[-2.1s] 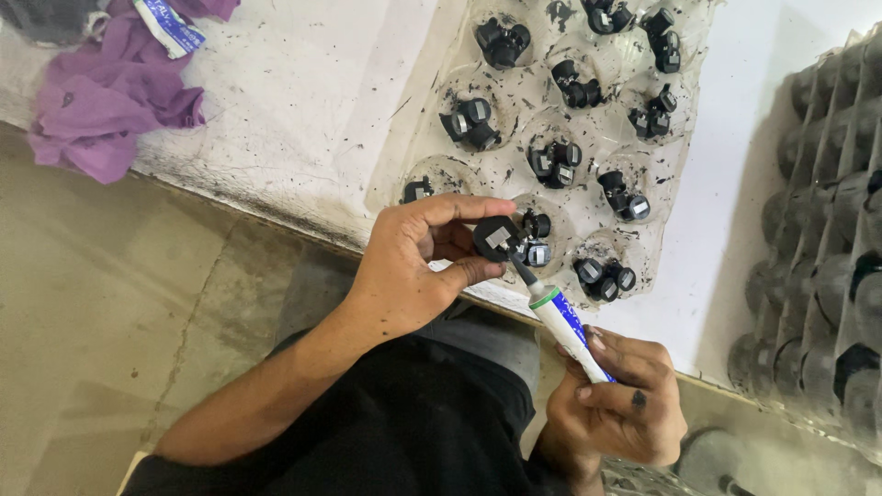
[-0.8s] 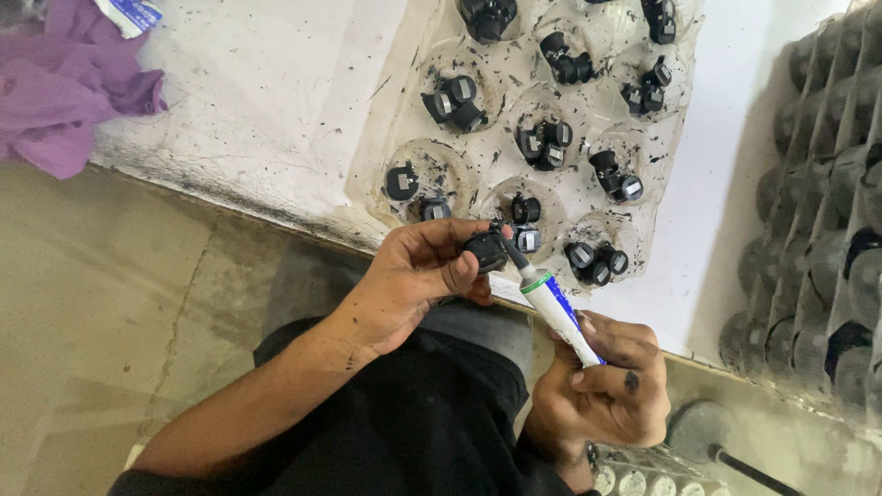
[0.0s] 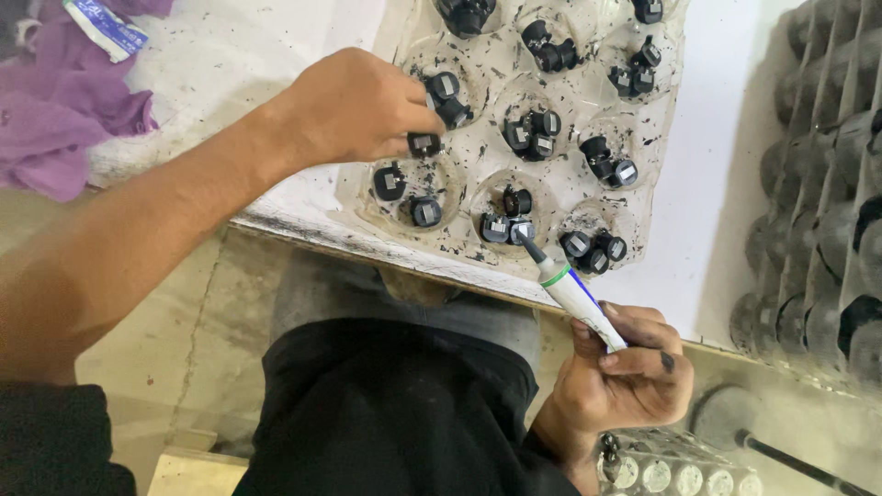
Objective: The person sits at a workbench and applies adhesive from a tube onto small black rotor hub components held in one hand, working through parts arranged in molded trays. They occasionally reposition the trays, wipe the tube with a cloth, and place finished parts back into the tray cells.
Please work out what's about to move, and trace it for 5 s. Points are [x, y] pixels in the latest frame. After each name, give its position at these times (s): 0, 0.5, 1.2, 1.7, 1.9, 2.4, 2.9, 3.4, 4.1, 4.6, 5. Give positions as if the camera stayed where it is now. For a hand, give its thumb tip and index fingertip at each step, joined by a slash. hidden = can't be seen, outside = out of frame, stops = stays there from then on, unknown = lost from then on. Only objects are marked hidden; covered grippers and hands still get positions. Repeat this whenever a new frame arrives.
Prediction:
white and blue adhesive tube: [576, 296] [578, 293] [596, 269] [558, 305] [546, 309] [540, 315] [540, 315] [557, 314] [595, 305] [583, 307] [575, 310]
black rotor hub: [423, 142] [425, 166] [423, 159] stops
black rotor hub: [426, 212] [426, 212] [462, 177] [467, 217] [467, 222] [465, 231] [461, 230] [483, 259] [447, 201] [427, 213] [427, 210]
left hand: [402, 149]/[425, 132] [405, 150]/[419, 160] [466, 211]/[442, 178] [473, 243]/[477, 184] [473, 247]/[478, 186] [474, 260]/[483, 197] [474, 261]/[480, 201] [477, 276]/[491, 235] [455, 225]/[459, 179] [413, 221]/[430, 200] [461, 91]/[428, 61]
right hand: [578, 309]/[615, 357] [578, 305]/[616, 349] [599, 295]/[637, 318] [560, 315]/[635, 354] [554, 315]/[608, 369] [551, 322]/[593, 378] [551, 322]/[597, 378] [566, 316]/[615, 373] [600, 329]/[673, 356] [585, 321]/[639, 365] [578, 324]/[630, 369]

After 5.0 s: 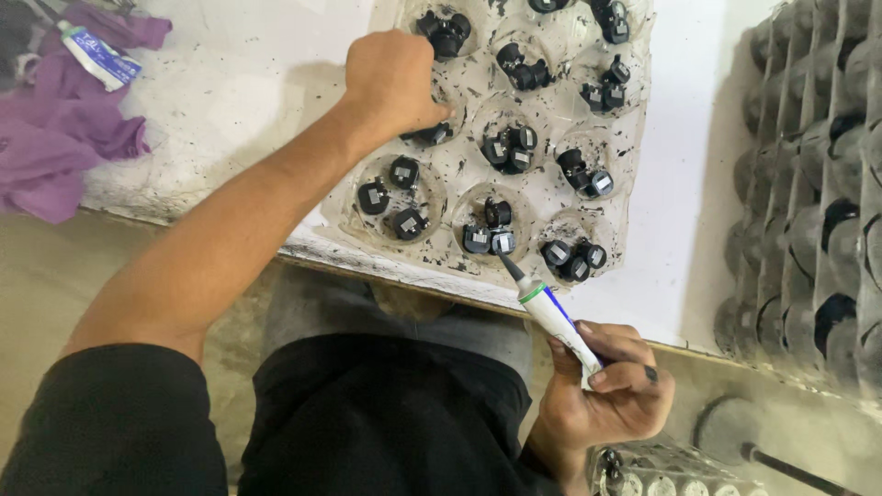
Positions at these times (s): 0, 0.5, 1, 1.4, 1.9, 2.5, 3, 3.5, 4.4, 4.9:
white and blue adhesive tube: [551, 316] [586, 300] [561, 329] [546, 323] [540, 324] [538, 316] [545, 319] [540, 321] [552, 312] [456, 273]
black rotor hub: [436, 105] [458, 106] [468, 229] [467, 237] [467, 241] [460, 238] [477, 272] [470, 270] [421, 82] [421, 82]
gray cloth rag: [16, 39] [16, 39] [16, 39] [16, 39] [16, 39] [16, 39] [16, 39] [16, 39] [16, 39] outside
left hand: [442, 111]/[409, 84] [462, 140]/[453, 82] [484, 258]/[478, 182] [464, 263]/[475, 203] [467, 273]/[480, 210] [472, 273]/[476, 213] [471, 291]/[486, 252] [457, 277]/[486, 259] [401, 77]/[423, 71] unknown
right hand: [555, 330]/[606, 372] [590, 322]/[629, 342] [563, 332]/[646, 377] [547, 324]/[605, 378] [550, 326]/[588, 383] [551, 321]/[592, 378] [559, 321]/[591, 376] [553, 321]/[588, 378] [553, 322]/[598, 369] [467, 287]/[509, 320]

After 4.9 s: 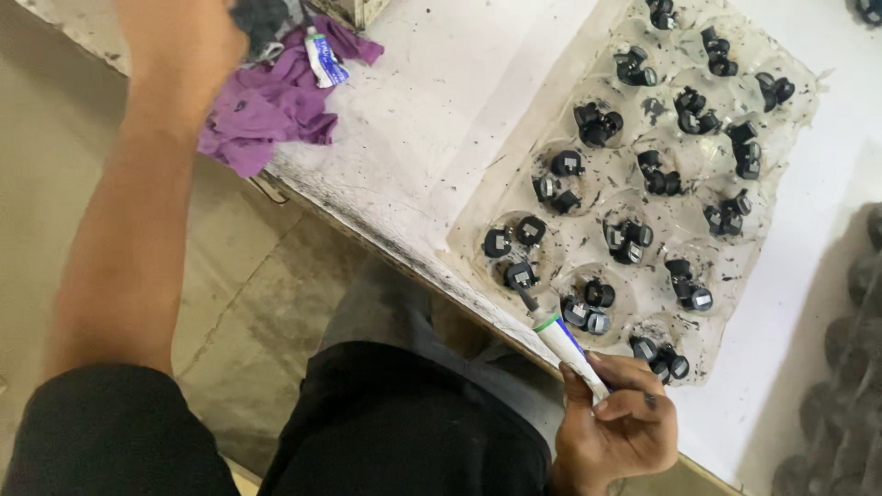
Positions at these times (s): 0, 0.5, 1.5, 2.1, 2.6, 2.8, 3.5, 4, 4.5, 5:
white and blue adhesive tube: [564, 344] [460, 262] [385, 211] [421, 230] [448, 233] [423, 234] [439, 246] [433, 252] [444, 262] [451, 268]
gray cloth rag: [285, 57] [212, 31] [245, 171] [254, 186] [323, 221] [260, 185] [297, 202] [315, 202] [318, 215] [311, 215]
right hand: [570, 361]/[605, 407] [476, 278]/[518, 299] [405, 220]/[432, 199] [458, 243]/[458, 223] [463, 239]/[476, 214] [456, 269]/[457, 236] [439, 276]/[430, 283] [441, 287]/[438, 292] [438, 291]/[427, 294] [459, 277]/[440, 294]

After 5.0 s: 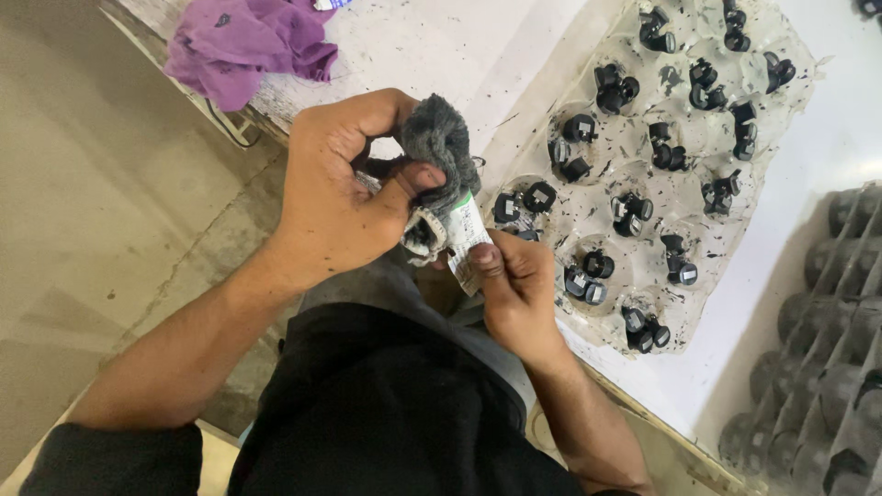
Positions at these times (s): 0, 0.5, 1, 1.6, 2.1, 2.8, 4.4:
white and blue adhesive tube: [464, 231] [465, 235] [463, 249] [484, 262] [494, 252] [531, 219] [527, 249]
gray cloth rag: [438, 163] [446, 164] [443, 157] [475, 190] [486, 169] [525, 122] [490, 165]
left hand: [432, 162]/[431, 149] [437, 162]/[432, 149] [440, 162]/[432, 148] [460, 190]/[470, 171] [475, 173]/[465, 158] [531, 121]/[538, 104] [487, 174]/[484, 161]
right hand: [475, 241]/[448, 258] [469, 283]/[437, 271] [472, 290]/[432, 284] [468, 302]/[449, 307] [478, 298]/[466, 292] [509, 315]/[527, 292] [530, 307]/[558, 247]

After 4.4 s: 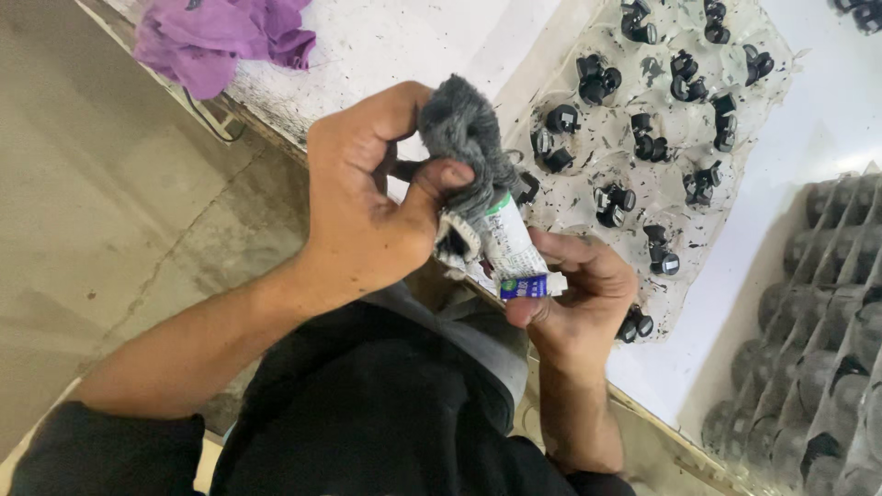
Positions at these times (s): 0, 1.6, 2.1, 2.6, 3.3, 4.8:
white and blue adhesive tube: [507, 237] [543, 234] [588, 287] [625, 310] [650, 354] [654, 361]
black rotor hub: [557, 160] [557, 160] [557, 160] [557, 160] [557, 160] [580, 250]
right hand: [511, 295]/[539, 235] [578, 252]/[560, 226] [619, 309]/[605, 283] [644, 339]/[638, 306] [672, 383]/[664, 353] [660, 386]/[694, 389]

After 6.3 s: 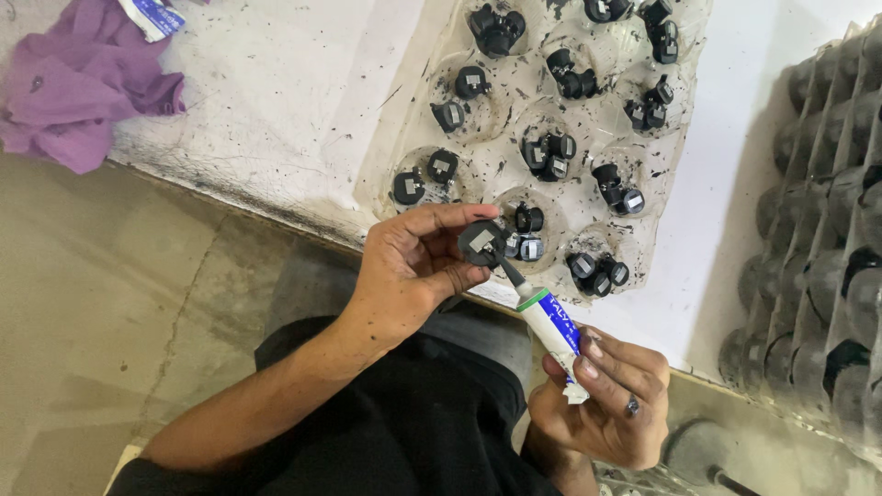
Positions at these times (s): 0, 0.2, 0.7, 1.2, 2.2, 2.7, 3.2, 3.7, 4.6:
white and blue adhesive tube: [551, 325] [549, 327] [564, 321] [558, 316] [615, 328] [595, 293] [588, 281] [560, 315] [556, 319]
black rotor hub: [481, 242] [480, 242] [497, 264] [489, 263] [488, 126] stops
black rotor hub: [448, 116] [448, 116] [448, 116] [448, 116] hidden hidden [458, 173] [487, 231] [486, 238]
left hand: [484, 273]/[487, 215] [487, 277]/[492, 217] [485, 283]/[500, 244] [471, 274]/[495, 254] [469, 122]/[485, 104] [448, 113]/[455, 90] [472, 198]/[436, 161] [485, 257]/[494, 199] [489, 270]/[502, 209]
right hand: [559, 348]/[584, 360] [558, 347]/[581, 364] [570, 333]/[600, 354] [565, 331]/[592, 352] [636, 356]/[668, 362] [615, 315]/[650, 310] [603, 299]/[641, 299] [570, 332]/[605, 365] [558, 332]/[592, 368]

